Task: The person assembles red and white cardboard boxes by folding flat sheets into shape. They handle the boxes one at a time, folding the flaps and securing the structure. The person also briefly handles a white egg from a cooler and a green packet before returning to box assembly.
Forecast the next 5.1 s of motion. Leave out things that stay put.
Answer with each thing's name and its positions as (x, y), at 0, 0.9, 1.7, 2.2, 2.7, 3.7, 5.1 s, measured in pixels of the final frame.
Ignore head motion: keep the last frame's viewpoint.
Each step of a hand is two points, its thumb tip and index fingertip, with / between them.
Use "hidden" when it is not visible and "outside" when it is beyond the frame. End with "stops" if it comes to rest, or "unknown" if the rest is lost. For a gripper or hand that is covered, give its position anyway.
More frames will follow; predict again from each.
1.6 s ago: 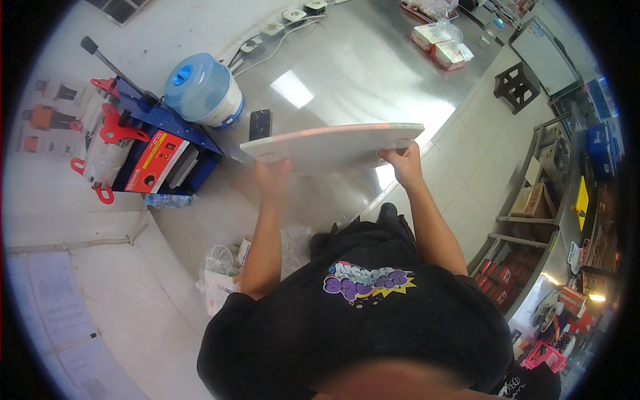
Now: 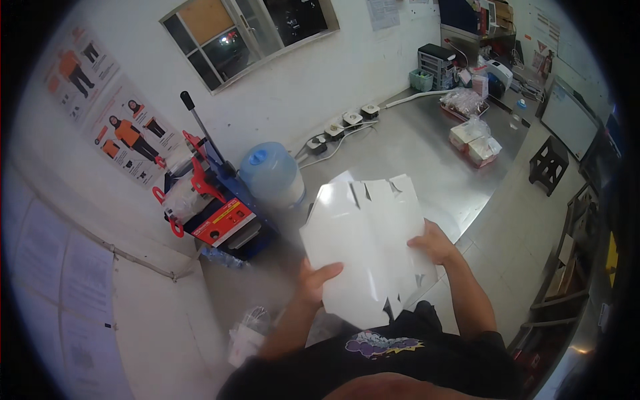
stack of flat red and white box sheets: (368, 250) (374, 266) (382, 242) (384, 213) (390, 221) (371, 214) (379, 214)
left hand: (343, 268)/(344, 245) (334, 280)/(331, 265) (354, 263)/(345, 245) (366, 249)/(361, 231) (389, 233)/(387, 214) (350, 225)/(341, 208) (348, 232)/(328, 210)
right hand: (413, 243)/(406, 223) (420, 263)/(416, 251) (420, 240)/(417, 235) (419, 198)/(414, 186) (402, 197)/(388, 203) (425, 174)/(402, 186) (416, 208)/(406, 200)

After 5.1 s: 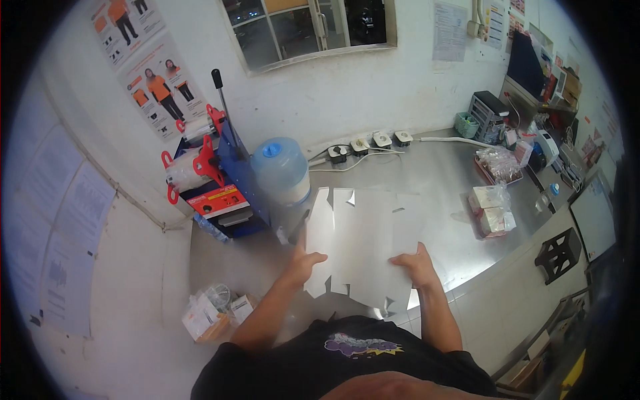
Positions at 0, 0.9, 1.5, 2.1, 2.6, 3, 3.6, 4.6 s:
stack of flat red and white box sheets: (358, 250) (356, 255) (351, 262) (354, 255) (358, 255) (352, 245) (364, 247) (351, 241)
left hand: (323, 255)/(314, 226) (336, 253)/(337, 227) (304, 232)/(328, 225) (301, 231)/(328, 232) (312, 230)/(331, 224) (311, 225)/(337, 226) (339, 228)/(354, 212) (329, 230)/(341, 217)
right hand: (395, 259)/(389, 247) (378, 270)/(370, 259) (366, 285)/(358, 272) (393, 262)/(388, 250) (385, 272)/(377, 259) (393, 252)/(391, 230) (372, 264)/(379, 234) (389, 263)/(383, 244)

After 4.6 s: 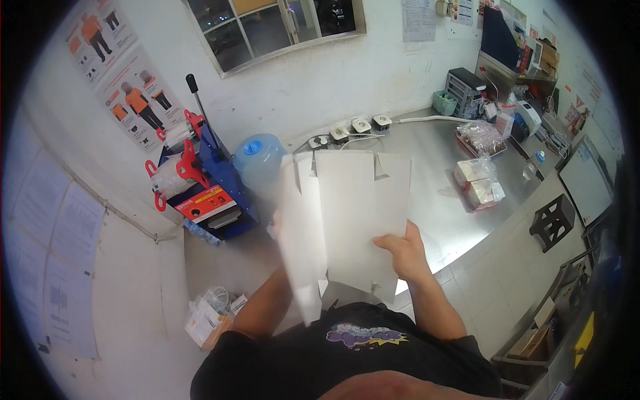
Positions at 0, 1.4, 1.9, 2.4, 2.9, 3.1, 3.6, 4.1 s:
stack of flat red and white box sheets: (338, 225) (349, 259) (349, 244) (359, 257) (363, 257) (365, 245) (364, 254) (351, 259)
left hand: (315, 217)/(325, 204) (316, 239)/(332, 233) (284, 253)/(310, 236) (323, 291)/(323, 258) (338, 318)/(334, 272) (344, 295)/(332, 269) (353, 260)/(359, 250) (319, 264)/(322, 256)
right hand: (378, 242)/(370, 224) (385, 253)/(385, 239) (389, 246)/(389, 235) (395, 261)/(396, 256) (398, 267)/(397, 262) (395, 258)/(395, 253) (392, 244)/(395, 233) (389, 251)/(395, 236)

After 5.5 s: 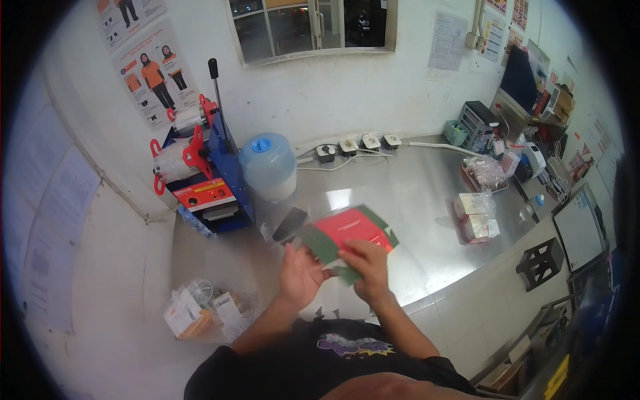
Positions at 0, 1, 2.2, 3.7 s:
red, green and white cardboard box: (348, 236) (327, 252) (324, 245) (360, 252)
left hand: (305, 248)/(317, 230) (335, 246)/(342, 239) (344, 253)/(345, 246) (327, 267)/(338, 252)
right hand: (354, 260)/(347, 250) (350, 264)/(351, 246) (351, 266)/(353, 259) (426, 243)/(415, 236)

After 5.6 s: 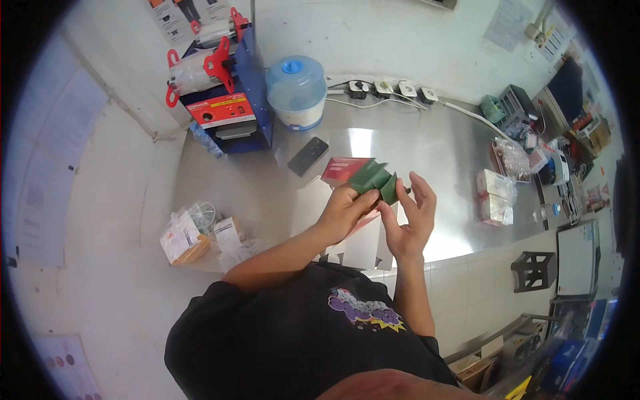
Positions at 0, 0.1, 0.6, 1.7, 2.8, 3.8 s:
red, green and white cardboard box: (362, 186) (365, 189) (360, 203) (346, 206) (373, 186) (367, 218)
left hand: (374, 191)/(382, 184) (373, 187)/(384, 183) (367, 182)/(378, 181) (347, 220)/(359, 200) (349, 205)/(345, 182) (304, 173)/(327, 173)
right hand: (385, 204)/(400, 181) (388, 204)/(400, 184) (383, 223)/(385, 211) (349, 222)/(361, 224) (358, 215)/(368, 195) (421, 204)/(419, 198)

